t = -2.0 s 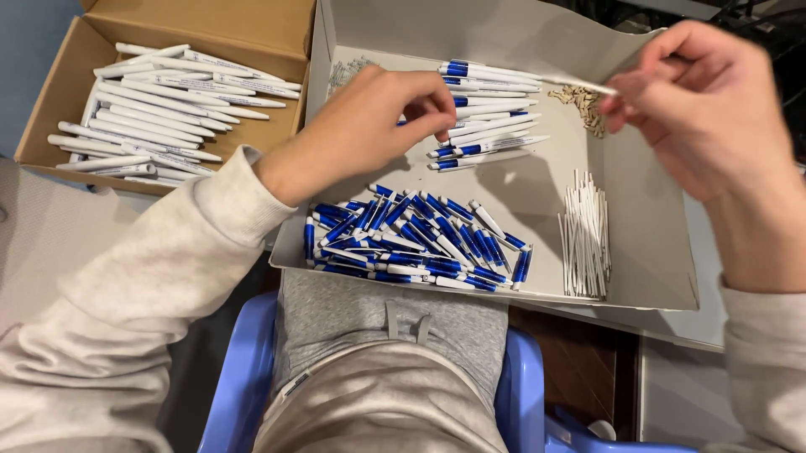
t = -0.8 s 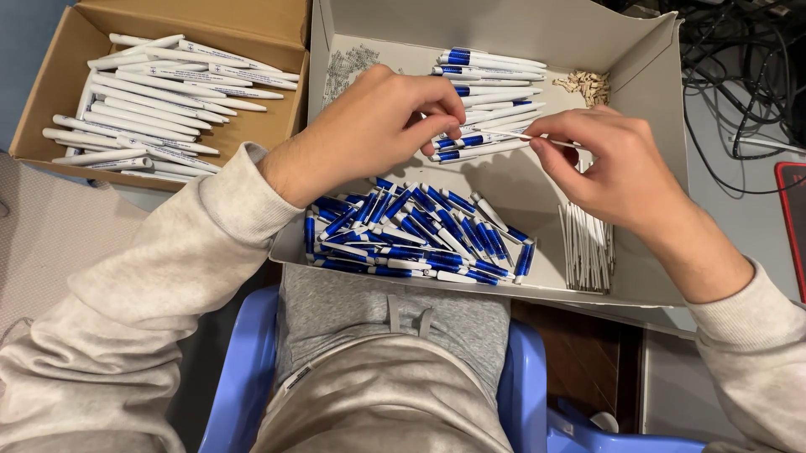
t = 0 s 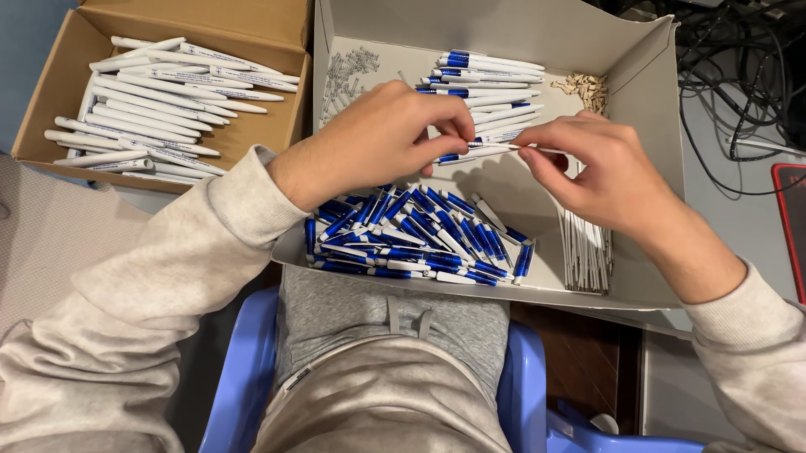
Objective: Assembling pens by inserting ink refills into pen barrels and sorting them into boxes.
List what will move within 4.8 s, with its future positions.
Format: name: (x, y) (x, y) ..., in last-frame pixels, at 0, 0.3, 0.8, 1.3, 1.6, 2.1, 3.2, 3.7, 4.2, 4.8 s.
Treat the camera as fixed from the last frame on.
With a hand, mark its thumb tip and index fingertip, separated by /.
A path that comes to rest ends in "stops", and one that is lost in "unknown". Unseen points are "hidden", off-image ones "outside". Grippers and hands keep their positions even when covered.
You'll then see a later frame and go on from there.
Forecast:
thin white ink refill: (519, 147) (512, 153) (507, 154) (502, 152) (499, 166) (503, 167) (494, 184) (512, 167) stops
white pen barrel: (219, 103) (219, 103) (219, 103) (219, 103) (219, 103) (219, 103) (219, 103) (221, 103) (223, 103) (220, 29)
left hand: (462, 144)/(464, 149) (464, 149)/(461, 158) (468, 145)/(468, 153) (462, 148)/(455, 163) (465, 162)/(448, 176) (465, 167)/(456, 167) (473, 156)/(456, 174) (380, 96)/(380, 65) (232, 112)/(236, 103) (214, 29)/(213, 23)
right hand: (522, 154)/(517, 148) (515, 160)/(507, 155) (511, 159)/(512, 157) (516, 156)/(512, 153) (514, 159)/(510, 176) (521, 178)/(519, 169) (503, 190)/(497, 213) (515, 170)/(502, 177) stops

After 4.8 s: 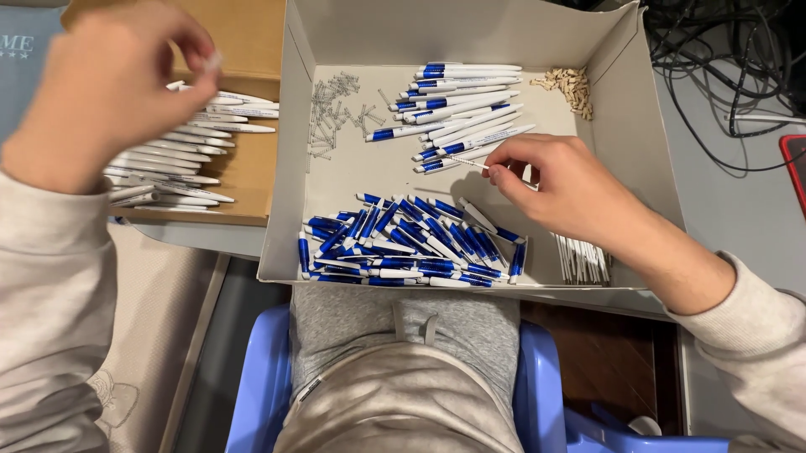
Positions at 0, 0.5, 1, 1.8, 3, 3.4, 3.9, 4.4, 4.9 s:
thin white ink refill: (489, 169) (537, 86) (537, 99) (505, 115) hidden hidden hidden hidden hidden
small metal spring: (458, 159) (516, 64) (509, 89) hidden hidden hidden hidden hidden hidden
white pen barrel: (201, 69) (427, 80) (423, 115) (432, 119) (436, 193) (433, 202) (424, 198) (394, 169) (378, 189)
left hand: (200, 70)/(198, 64) (388, 89)/(392, 65) (395, 113)/(406, 107) (394, 116)/(408, 115) (424, 219)/(414, 217) (416, 220)/(417, 219) (415, 214)/(422, 212) (373, 175)/(380, 174) (335, 170)/(353, 179)
right hand: (493, 170)/(484, 175) (539, 101)/(530, 100) (549, 106)/(529, 103) (534, 115)/(512, 110) (524, 148)/(490, 109) (578, 81)/(575, 92) (532, 85)/(535, 83) (543, 81)/(549, 76) (552, 75)/(547, 68)

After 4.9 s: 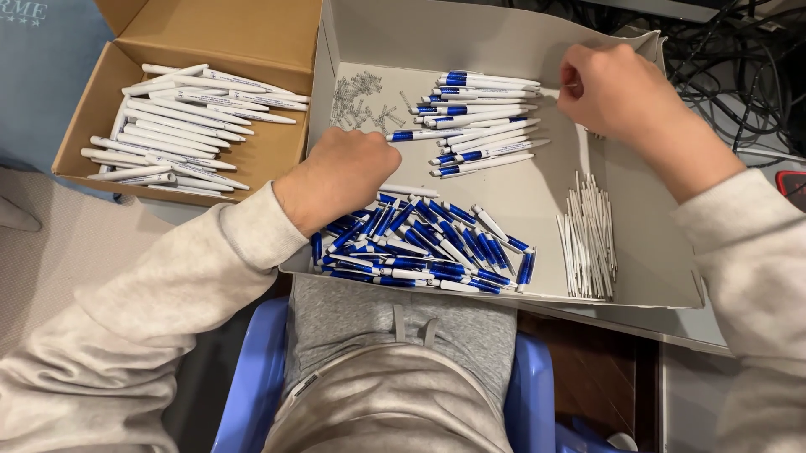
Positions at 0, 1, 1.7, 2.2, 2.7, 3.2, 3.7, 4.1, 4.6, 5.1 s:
small beige plastic pen insert: (570, 86) (490, 149) (498, 144) (493, 151) (481, 157) (479, 158) hidden hidden hidden hidden
blue pen top with white clip: hidden (421, 204) (457, 170) (463, 165) (464, 165) (465, 166) (467, 173) (468, 180) (473, 170) (472, 163)
left hand: (355, 166)/(371, 177) (422, 214)/(410, 211) (462, 181)/(460, 168) (463, 179)/(465, 163) (465, 180)/(467, 163) (465, 180)/(466, 164) (465, 188)/(468, 168) (468, 191)/(468, 176) (468, 192)/(471, 177) (471, 180)/(471, 144)
right hand: (575, 93)/(570, 86) (497, 159)/(489, 144) (502, 142)/(501, 138) (495, 150)/(497, 147) (485, 161)/(484, 155) (487, 162)/(483, 157) (481, 167)/(478, 163) (480, 176)/(475, 172) (483, 181)/(471, 170) (480, 175)/(493, 160)

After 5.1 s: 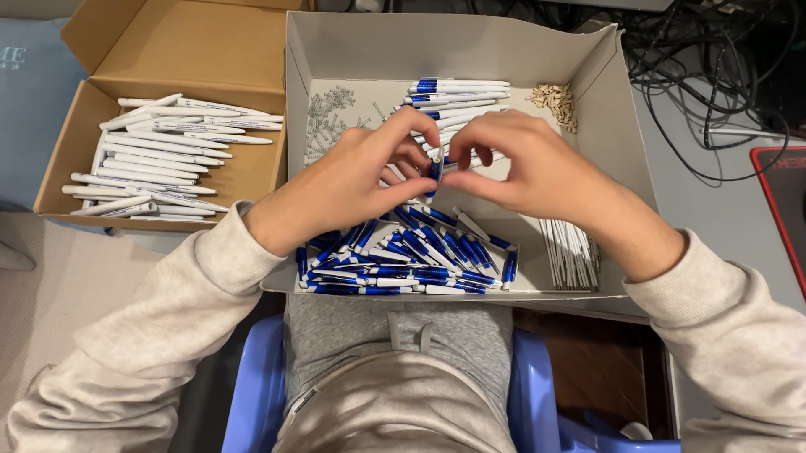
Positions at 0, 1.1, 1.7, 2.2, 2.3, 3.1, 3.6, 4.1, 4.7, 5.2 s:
white pen barrel: hidden (382, 200) (382, 201) (381, 204) (381, 205) (399, 174) (402, 177) stops
blue pen top with white clip: (436, 171) (472, 191) (470, 184) (471, 182) (472, 182) (474, 166) (478, 162) (470, 173) stops
left hand: (435, 187)/(432, 153) (366, 214)/(367, 200) (360, 202)/(365, 196) (360, 204)/(369, 195) (360, 207)/(370, 195) (389, 177)/(404, 164) (397, 180)/(408, 169) (401, 181)/(411, 173) (405, 191)/(417, 175) (404, 184)/(422, 172)
right hand: (445, 181)/(457, 166) (479, 209)/(477, 192) (482, 197)/(469, 179) (484, 196)/(471, 179) (484, 195)/(472, 178) (482, 174)/(465, 158) (485, 171)/(467, 155) (474, 179)/(454, 164) (480, 167)/(466, 174) (477, 183)/(464, 157)

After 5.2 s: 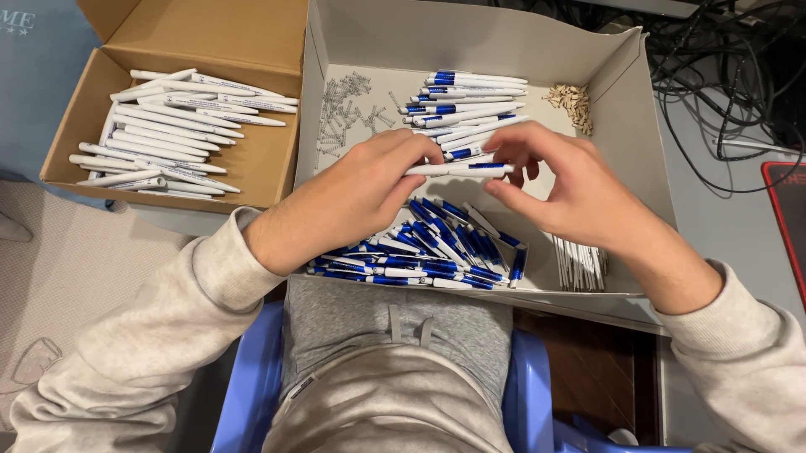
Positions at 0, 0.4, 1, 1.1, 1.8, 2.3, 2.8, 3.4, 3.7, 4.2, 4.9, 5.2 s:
blue pen top with white clip: (486, 169) (485, 174) (487, 175) (484, 177) (486, 175) (485, 177) stops
left hand: (422, 174)/(440, 163) (421, 181)/(437, 173) (422, 181)/(438, 174) stops
right hand: (495, 177)/(483, 150) (497, 163)/(493, 186) (493, 182)/(488, 172) (492, 174)/(490, 181) (490, 177)/(482, 173) (488, 187)/(483, 169) (489, 190)/(482, 166) (486, 187)/(482, 168) (488, 178)/(482, 180) (486, 180)/(480, 180) (486, 178)/(480, 183) (487, 182)/(479, 175)

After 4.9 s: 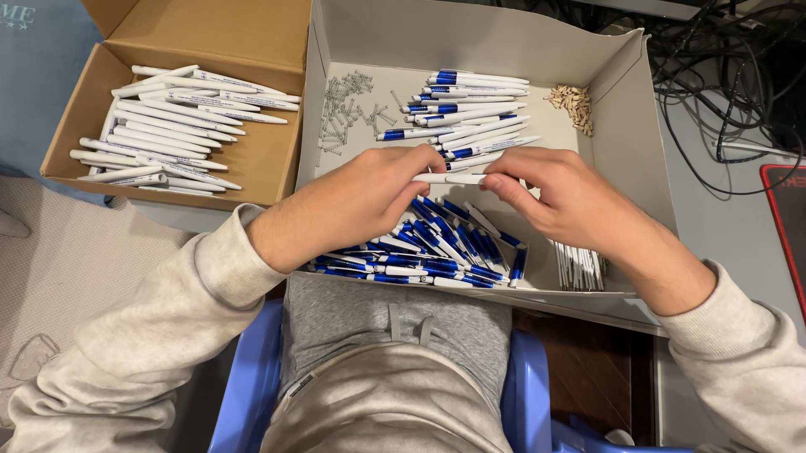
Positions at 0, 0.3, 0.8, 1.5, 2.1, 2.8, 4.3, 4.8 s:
white pen barrel: (423, 177) (424, 179) (423, 180) (424, 185) (513, 158) (527, 163) hidden hidden
blue pen top with white clip: (481, 180) (484, 180) (486, 180) (480, 183) (574, 81) (579, 85) (510, 75) hidden
left hand: (423, 184)/(438, 176) (423, 185)/(438, 178) (422, 188)/(431, 181) (430, 188)/(431, 191) (444, 180)/(456, 175) (433, 187)/(433, 195) (425, 200)/(424, 205) (414, 210)/(410, 219)
right hand: (489, 177)/(482, 183) (490, 181)/(481, 174) (489, 180)/(482, 174) (491, 173)/(490, 190) (561, 96)/(567, 37) (573, 90)/(559, 60) (534, 83)/(515, 78) (480, 125)/(460, 112)

